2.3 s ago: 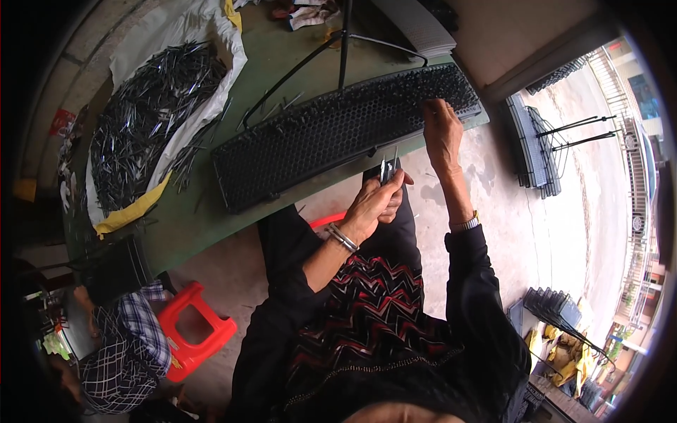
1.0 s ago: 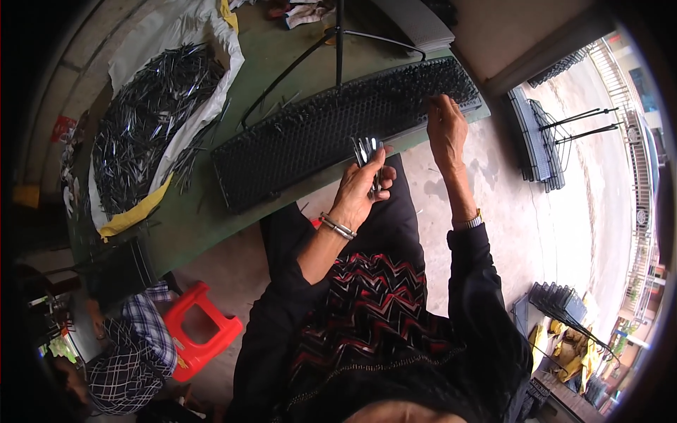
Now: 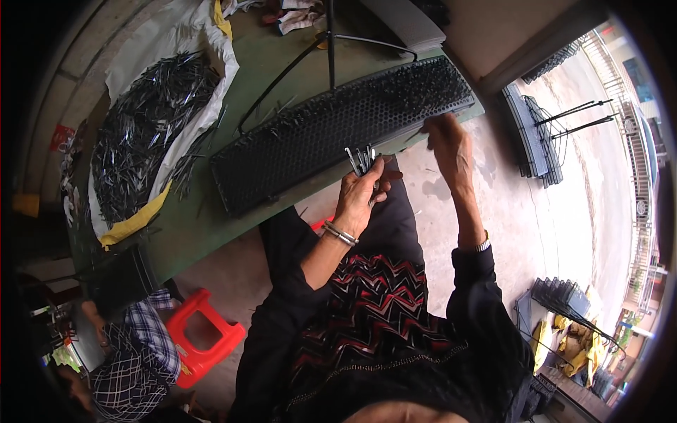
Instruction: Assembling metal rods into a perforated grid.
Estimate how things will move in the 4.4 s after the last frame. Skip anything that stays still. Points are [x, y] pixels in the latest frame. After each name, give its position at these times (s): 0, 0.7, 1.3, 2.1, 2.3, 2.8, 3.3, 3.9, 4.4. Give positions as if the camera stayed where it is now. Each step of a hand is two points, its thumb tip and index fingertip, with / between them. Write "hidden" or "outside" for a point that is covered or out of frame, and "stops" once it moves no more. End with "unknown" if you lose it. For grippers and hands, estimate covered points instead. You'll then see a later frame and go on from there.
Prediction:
small bunch of metal rods: [362, 163] [367, 162] [359, 164] [359, 158] [348, 154] [355, 158] [354, 157] [358, 160] [352, 158]
left hand: [381, 161]/[387, 161] [383, 160]/[391, 163] [377, 161]/[387, 161] [371, 154]/[382, 158] [364, 149]/[375, 152] [362, 154]/[375, 158] [366, 154]/[377, 158] [375, 155]/[383, 158] [364, 154]/[375, 156]
right hand: [431, 123]/[428, 123] [426, 104]/[427, 103] [385, 153]/[386, 153] [382, 144]/[382, 144] [399, 102]/[400, 104] [400, 83]/[402, 82] [392, 87]/[394, 84] [383, 147]/[384, 146] [413, 93]/[413, 93]

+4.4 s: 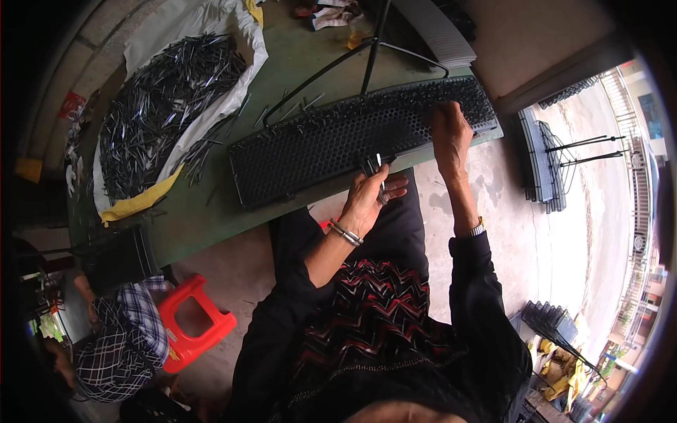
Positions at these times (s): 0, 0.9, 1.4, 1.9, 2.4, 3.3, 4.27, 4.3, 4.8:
small bunch of metal rods: [372, 165] [378, 169] [388, 170] [371, 168] [373, 169] [378, 168] [394, 171] [395, 171] [406, 176]
left hand: [385, 163]/[395, 166] [393, 166]/[404, 172] [410, 176]/[414, 183] [383, 161]/[390, 173] [380, 164]/[392, 170] [390, 169]/[403, 176] [407, 175]/[417, 192] [407, 175]/[417, 192] [417, 182]/[424, 200]
right hand: [440, 109]/[440, 109] [400, 158]/[400, 153] [409, 161]/[404, 166] [450, 116]/[447, 111] [447, 111]/[444, 105] [444, 110]/[440, 104] [432, 113]/[431, 104] stops

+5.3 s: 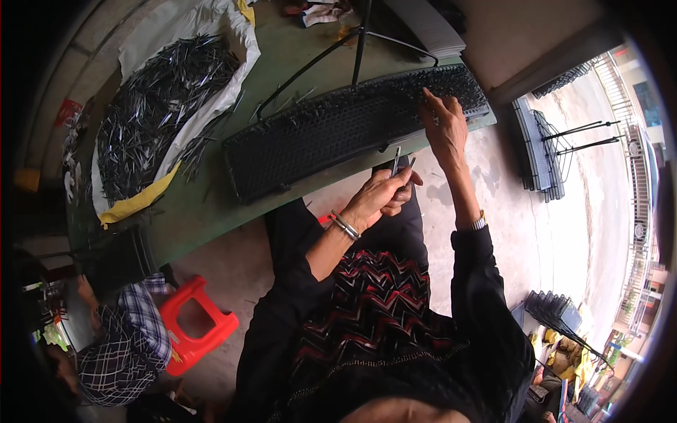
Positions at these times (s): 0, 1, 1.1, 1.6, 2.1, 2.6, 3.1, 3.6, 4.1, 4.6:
small bunch of metal rods: [400, 164] [387, 150] [375, 150] [382, 154] [391, 156] [394, 158] [396, 159] [396, 159] [391, 167] [396, 164]
left hand: [411, 167]/[417, 186] [389, 156]/[398, 162] [379, 154]/[389, 160] [384, 160]/[393, 164] [389, 162]/[396, 165] [391, 163]/[398, 167] [396, 165]/[399, 168] [395, 165]/[398, 168] [394, 158]/[402, 168] [395, 167]/[396, 170]
right hand: [421, 108]/[423, 98] [443, 106]/[443, 106] [441, 105]/[442, 105] [438, 106]/[438, 105] [430, 107]/[432, 106] [426, 110]/[427, 98] [422, 108]/[421, 95] [417, 136]/[419, 124] [422, 151]/[421, 145] [412, 154]/[412, 151]

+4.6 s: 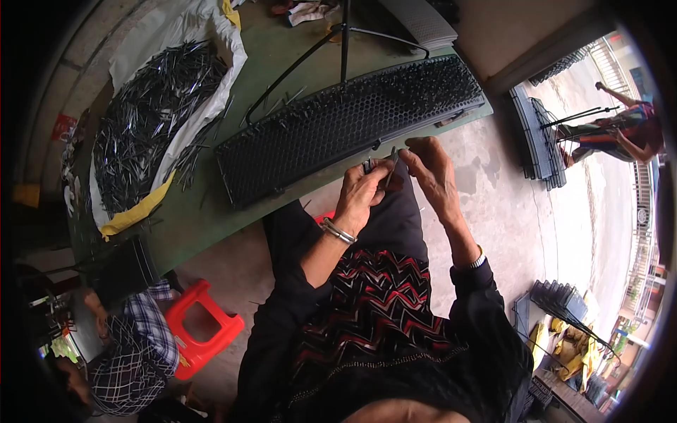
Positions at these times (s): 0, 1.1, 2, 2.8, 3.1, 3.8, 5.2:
small bunch of metal rods: [391, 162] [367, 177] [380, 172] [381, 172] [383, 174] [388, 176] [386, 154]
left hand: [390, 164]/[392, 168] [377, 169]/[389, 177] [394, 172]/[406, 177] [392, 161]/[410, 167] [395, 172]/[406, 180] [397, 173]/[408, 188] [368, 152]/[378, 150]
right hand: [407, 150]/[407, 147] [420, 94]/[420, 90] [400, 158]/[399, 160] [427, 115]/[429, 107] [395, 161]/[394, 160] [423, 100]/[426, 99] [402, 154]/[398, 156]

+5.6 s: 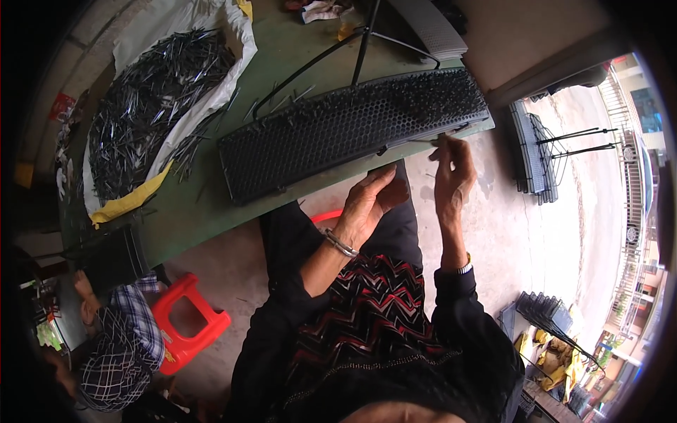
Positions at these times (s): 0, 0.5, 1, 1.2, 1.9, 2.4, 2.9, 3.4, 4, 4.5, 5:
left hand: [388, 170]/[396, 166] [370, 188]/[379, 186] [372, 186]/[381, 185] [379, 186]/[393, 190] [187, 119]/[163, 103] [200, 115]/[184, 94] [197, 100]/[186, 94] [189, 98]/[182, 104] [162, 105]/[169, 104] [201, 87]/[203, 93] [183, 76]/[200, 73]
right hand: [443, 142]/[440, 139] [446, 115]/[448, 114] [432, 115]/[430, 109] [435, 121]/[434, 114] [362, 136]/[360, 133] [364, 137]/[362, 136] [364, 138]/[362, 137] [362, 134]/[360, 134] [210, 78]/[223, 62] [220, 70]/[232, 62] [196, 72]/[203, 70]

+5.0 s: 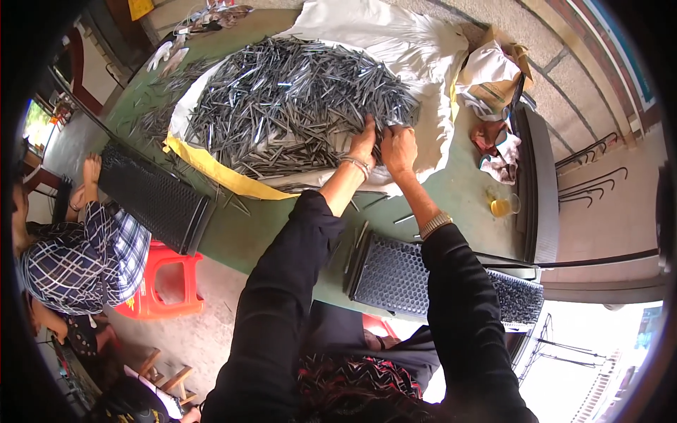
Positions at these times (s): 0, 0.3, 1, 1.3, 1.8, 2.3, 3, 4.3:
thick handful of metal rods: [379, 140] [374, 140] [358, 153] [340, 138] [340, 184] [332, 190] [295, 170] [312, 178]
left hand: [367, 113]/[377, 124] [373, 118]/[375, 120] [360, 127]/[360, 130] [345, 158]/[343, 161] [346, 203]/[337, 188] [334, 208]/[329, 198] [284, 187]/[281, 178] [235, 135]/[242, 126]
right hand: [386, 128]/[388, 130] [373, 134]/[375, 132] [366, 136]/[375, 132] [310, 162]/[356, 123] [323, 183]/[342, 169] [322, 197]/[322, 189] [307, 175]/[316, 176] [330, 174]/[338, 176]

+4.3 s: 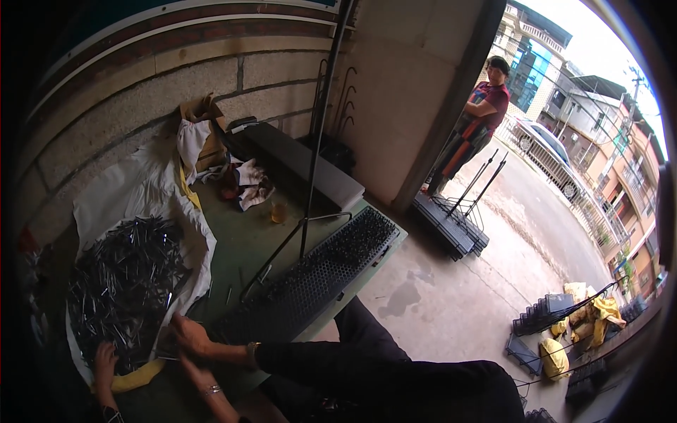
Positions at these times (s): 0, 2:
left hand: [114, 362]/[111, 352] [170, 328]/[169, 328]
right hand: [166, 327]/[172, 323] [182, 317]/[171, 334]

